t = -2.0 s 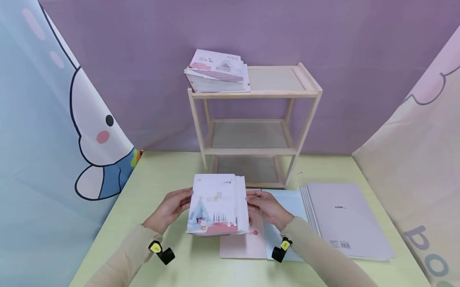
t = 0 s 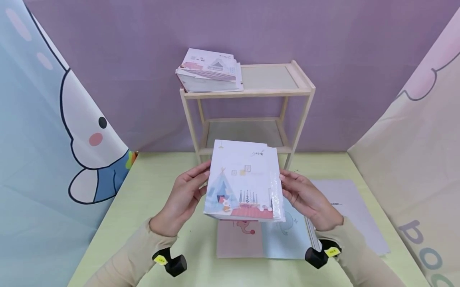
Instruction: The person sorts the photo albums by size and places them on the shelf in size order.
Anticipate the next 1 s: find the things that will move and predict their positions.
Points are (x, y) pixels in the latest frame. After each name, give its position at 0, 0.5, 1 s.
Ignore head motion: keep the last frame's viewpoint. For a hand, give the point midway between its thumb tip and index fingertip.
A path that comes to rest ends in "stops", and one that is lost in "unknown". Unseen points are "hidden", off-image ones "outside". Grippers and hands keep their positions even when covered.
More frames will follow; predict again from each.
stack of tent-print photo albums: (244, 180) (246, 169) (250, 158)
left hand: (208, 167) (208, 158) (209, 149)
right hand: (277, 175) (281, 165) (286, 153)

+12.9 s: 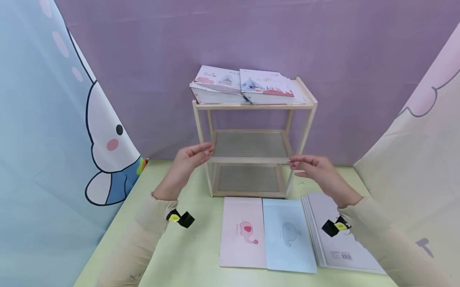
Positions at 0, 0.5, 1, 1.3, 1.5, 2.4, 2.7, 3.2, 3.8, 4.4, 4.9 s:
left hand: (208, 148) (214, 166) (213, 181) (215, 187) (216, 191) (220, 208) (221, 210) (221, 213) stops
right hand: (291, 161) (282, 182) (269, 202) (264, 209) (264, 212) (257, 217) (256, 218) (253, 219) (252, 223) stops

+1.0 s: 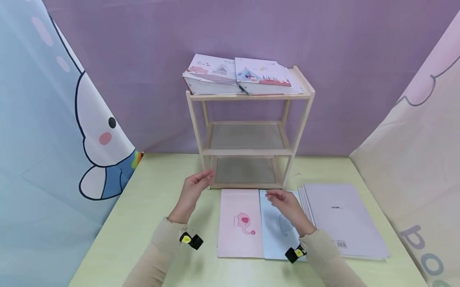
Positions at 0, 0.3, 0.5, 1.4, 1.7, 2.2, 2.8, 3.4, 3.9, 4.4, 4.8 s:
left hand: (209, 174) (211, 181) (213, 184) (217, 201) stops
right hand: (266, 195) (261, 202) (261, 204) (254, 210) (253, 210) (251, 211) (249, 215) stops

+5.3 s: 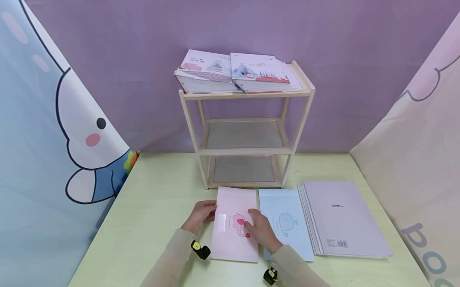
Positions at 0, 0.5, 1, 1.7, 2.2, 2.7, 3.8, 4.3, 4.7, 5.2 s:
pink elephant photo album: (236, 222) (236, 222) (236, 223) (233, 221) (232, 219) (233, 217) (235, 209) (235, 204) (237, 200) (237, 195)
left hand: (216, 205) (217, 203) (219, 205) (216, 202) (215, 201) (213, 200) (211, 195) (209, 190) (210, 186) (210, 182)
right hand: (245, 217) (246, 216) (244, 217) (250, 213) (249, 216) (252, 212) (258, 204) (260, 198) (261, 193) (262, 189)

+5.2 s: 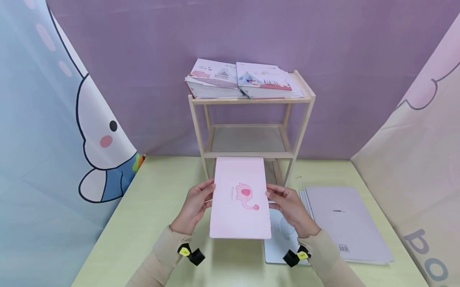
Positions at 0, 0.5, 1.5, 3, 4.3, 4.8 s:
pink elephant photo album: (240, 196) (240, 188) (239, 165) (239, 148) (234, 137) (231, 137)
left hand: (214, 183) (212, 175) (212, 155) (215, 140) (215, 128) unknown
right hand: (264, 191) (264, 182) (261, 160) (255, 146) (249, 134) (244, 136)

